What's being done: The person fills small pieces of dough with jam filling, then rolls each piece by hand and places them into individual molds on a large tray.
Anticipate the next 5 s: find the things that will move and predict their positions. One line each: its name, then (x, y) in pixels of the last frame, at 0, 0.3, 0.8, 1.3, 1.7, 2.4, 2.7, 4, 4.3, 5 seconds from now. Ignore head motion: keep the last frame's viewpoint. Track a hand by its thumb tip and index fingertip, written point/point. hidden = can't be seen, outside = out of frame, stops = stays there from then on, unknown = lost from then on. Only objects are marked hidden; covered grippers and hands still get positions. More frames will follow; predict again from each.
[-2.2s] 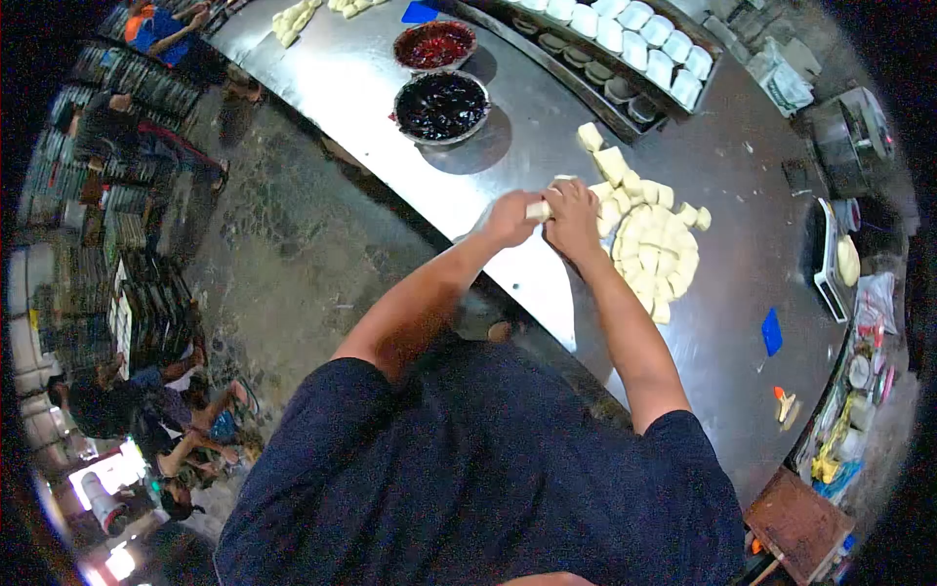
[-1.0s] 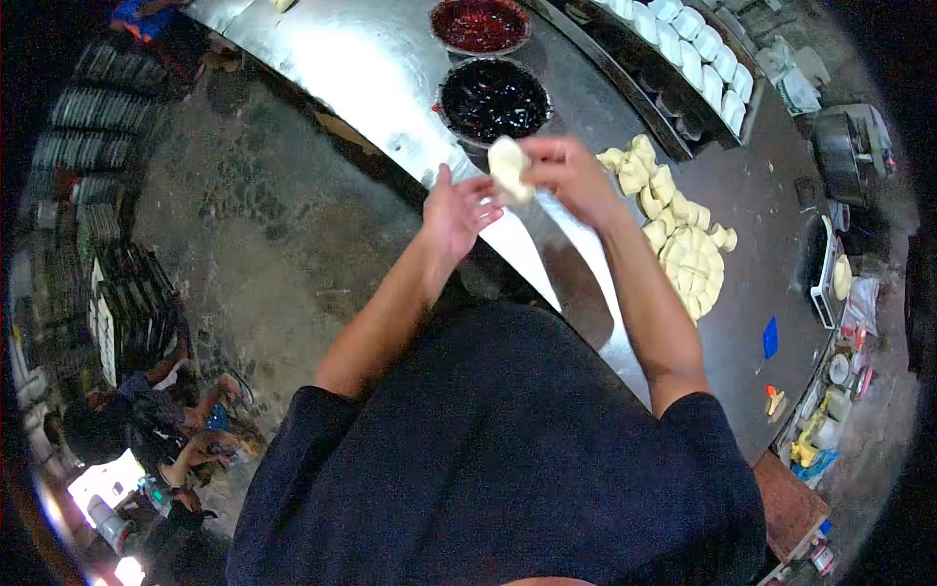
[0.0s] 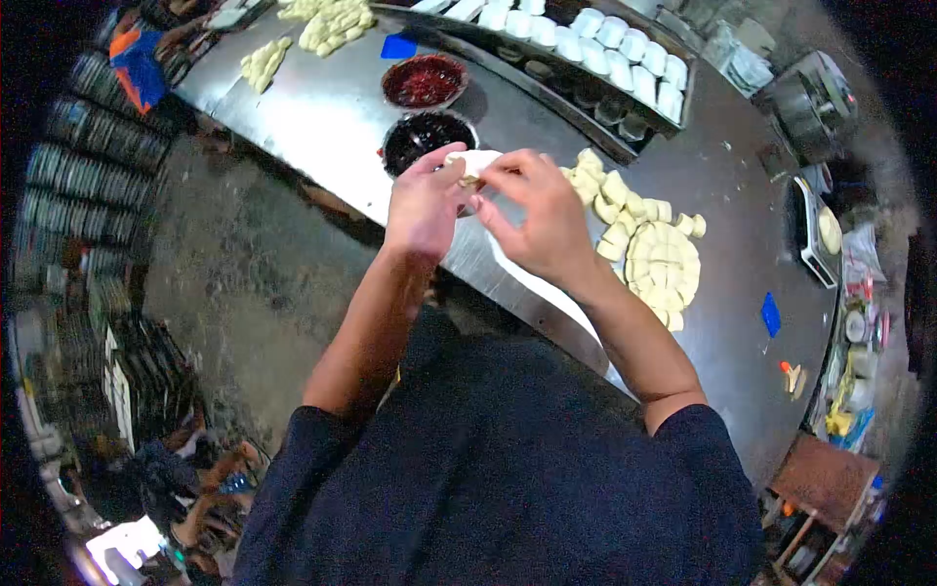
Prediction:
pale dough piece: (473, 164) (534, 160) hidden hidden hidden (665, 110) (666, 91) stops
pale dough piece: hidden hidden (565, 174) (557, 185) (505, 209) hidden hidden (414, 157) (424, 174) (519, 163)
left hand: (459, 157)/(463, 148) (543, 165)/(554, 158) (545, 188)/(543, 175) (562, 196)/(557, 184) (500, 224)/(512, 209) (494, 229)/(508, 214) (495, 231)/(502, 214) (366, 190)/(401, 192) (395, 152)/(436, 160) (513, 158)/(523, 147)
right hand: (478, 201)/(482, 185) (550, 195)/(552, 177) (553, 291)/(560, 271) (544, 245)/(547, 239) (558, 267)/(564, 264) (669, 96)/(678, 87) (678, 70)/(684, 72) (410, 154)/(408, 156) (446, 151)/(439, 153) (535, 195)/(538, 181)

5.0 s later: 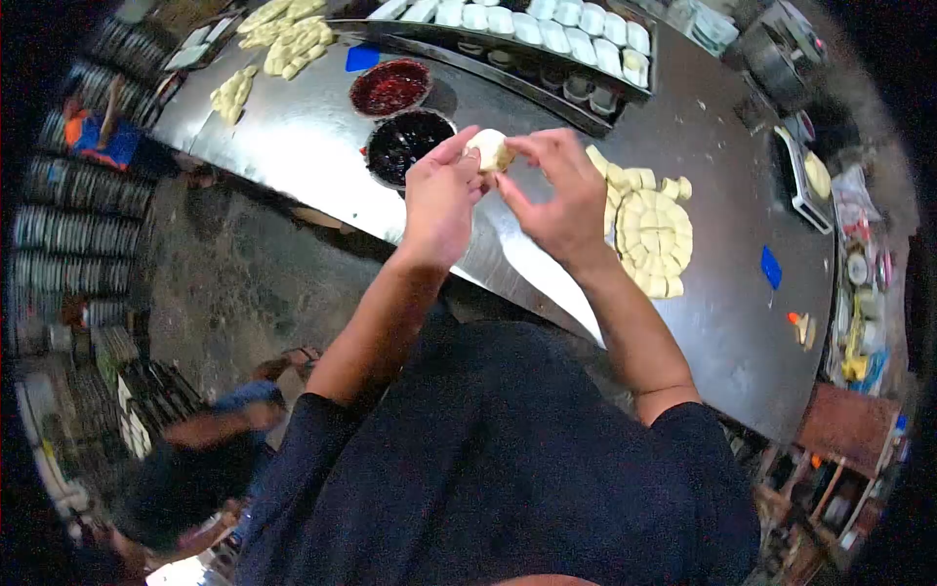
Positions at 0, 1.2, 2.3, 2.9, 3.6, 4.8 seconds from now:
pale dough piece: (488, 149) hidden (650, 63) (634, 76) stops
pale dough piece: hidden (476, 209) (479, 228) (529, 183) (416, 163) (489, 150)
left hand: (481, 146)/(490, 134) (480, 213)/(480, 208) (475, 230)/(486, 210) (534, 176)/(529, 163) (370, 203)/(407, 199) (480, 148)/(489, 132)
right hand: (507, 178)/(508, 164) (542, 231)/(547, 230) (646, 58)/(656, 49) (536, 157)/(534, 159) (421, 164)/(412, 159) (502, 188)/(510, 161)

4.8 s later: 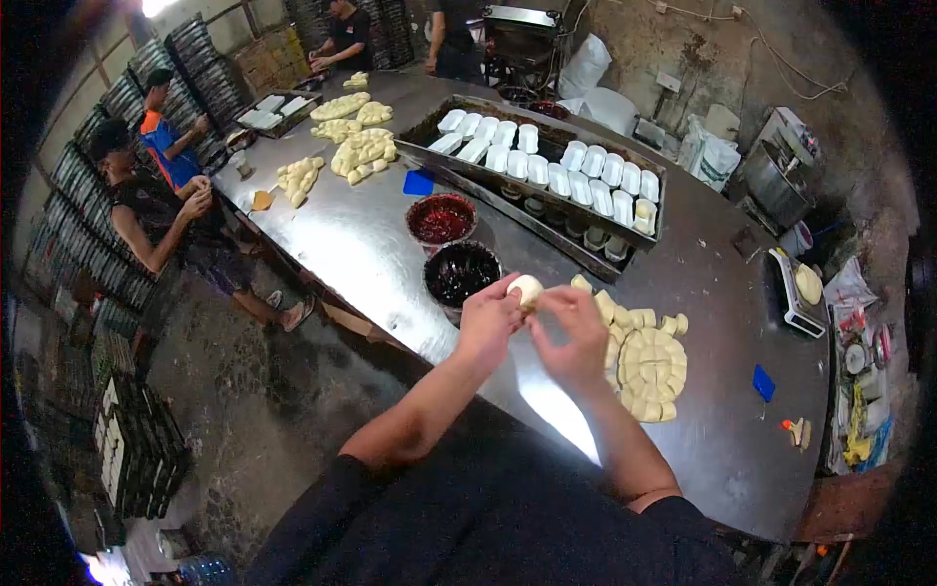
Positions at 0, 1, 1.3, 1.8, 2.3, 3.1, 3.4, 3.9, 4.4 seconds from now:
pale dough piece: (524, 292) hidden hidden hidden (616, 226) (618, 201) stops
pale dough piece: hidden (576, 298) (539, 326) (516, 341) (520, 342) (491, 344) (534, 331) (464, 333) (454, 285)
round dough lump: hidden hidden hidden hidden hidden (650, 291) (559, 263) stops
left hand: (518, 289)/(525, 277) (574, 313)/(573, 296) (524, 322)/(526, 315) (502, 350)/(513, 336) (506, 352)/(521, 334) (491, 345)/(498, 337) (539, 335)/(533, 324) (416, 311)/(454, 318) (415, 286)/(433, 293)
right hand: (533, 322)/(542, 302) (548, 386)/(550, 386) (555, 365)/(558, 361) (533, 385)/(537, 376) (616, 220)/(625, 206) (652, 266)/(647, 276) (548, 311)/(544, 309) (462, 312)/(463, 324) (465, 258)/(449, 274)

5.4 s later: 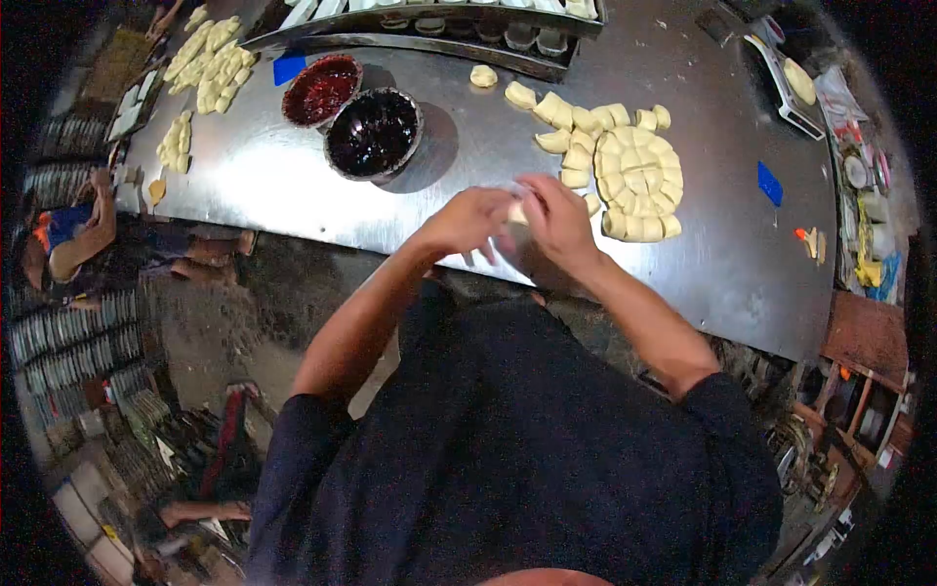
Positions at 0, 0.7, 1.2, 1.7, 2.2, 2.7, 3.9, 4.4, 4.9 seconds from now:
pale dough piece: (518, 214) (517, 229) (517, 238) (537, 43) (546, 6) stops
pale dough piece: (552, 141) (529, 162) (446, 207) (450, 195) (454, 181) (496, 217) (406, 145) (501, 135) hidden
left hand: (503, 212)/(512, 206) (529, 161)/(535, 150) (447, 214)/(448, 196) (454, 212)/(458, 184) (460, 190)/(449, 175) (409, 154)/(467, 192) (392, 140)/(398, 128) (484, 127)/(478, 101) (522, 109)/(531, 95)
right hand: (525, 201)/(523, 177) (508, 206)/(515, 203) (508, 257)/(510, 247) (531, 43)/(542, 18) (473, 100)/(481, 105) (478, 203)/(486, 200) (412, 177)/(406, 149) (540, 128)/(532, 106) (507, 177)/(503, 165)

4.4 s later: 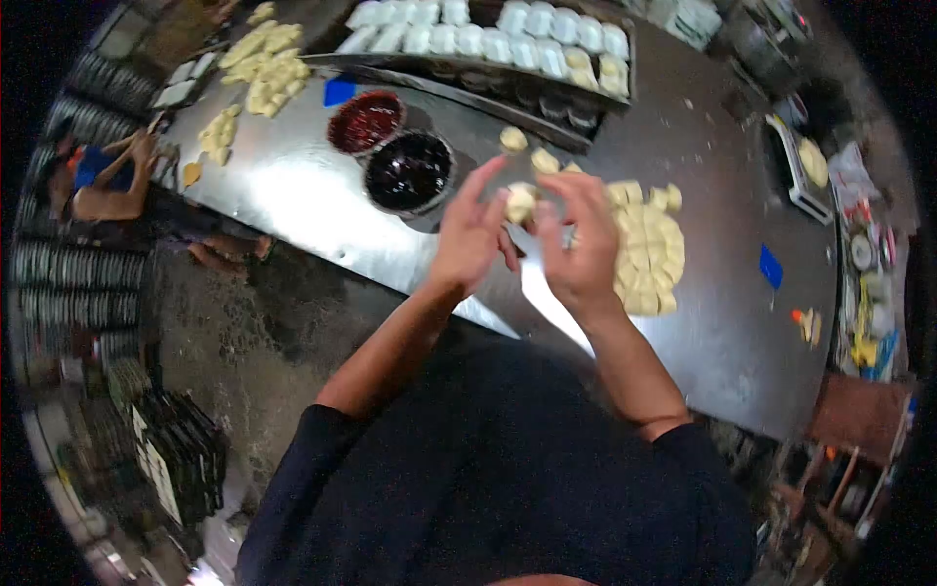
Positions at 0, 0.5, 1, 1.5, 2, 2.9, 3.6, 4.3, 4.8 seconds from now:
pale dough piece: (545, 161) (554, 168) (459, 235) (443, 248) (451, 255) hidden (449, 193) (512, 190) hidden
left hand: (506, 193)/(505, 168) (545, 176)/(555, 164) (457, 250)/(459, 227) (445, 262)/(450, 234) (457, 261)/(449, 244) (357, 222)/(392, 216) (443, 201)/(452, 191) (496, 192)/(518, 195) (529, 176)/(540, 161)
right hand: (553, 203)/(549, 183) (520, 239)/(519, 227) (500, 287)/(496, 277) (514, 251)/(519, 251) (514, 203)/(520, 192) (404, 212)/(407, 212) (456, 226)/(455, 209) (521, 222)/(513, 210) (498, 288)/(494, 269)

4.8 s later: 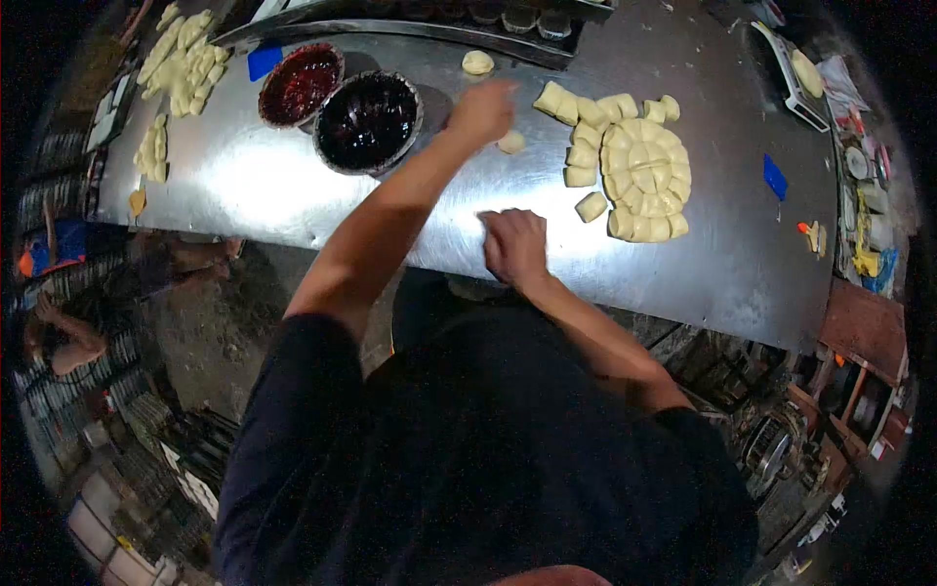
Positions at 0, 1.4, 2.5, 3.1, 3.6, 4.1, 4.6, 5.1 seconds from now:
pale dough piece: (511, 142) (511, 142) (518, 39) outside outside stops
pale dough piece: hidden (522, 201) outside stops
pale dough piece: (553, 100) (418, 176) (411, 192) (469, 171) (600, 138) (383, 195) (324, 191) (429, 181)
left hand: (506, 104)/(516, 85) (418, 178)/(417, 165) (420, 213)/(423, 184) (425, 219)/(420, 190) (572, 161)/(579, 147) (332, 206)/(387, 191) (297, 183)/(340, 168) (418, 166)/(417, 138)
right hand: (493, 237)/(485, 217) (518, 205)/(525, 194) (511, 35)/(509, 9) outside (637, 76)/(606, 110) (410, 195)/(395, 190) (340, 138)/(331, 159) (461, 175)/(461, 145)

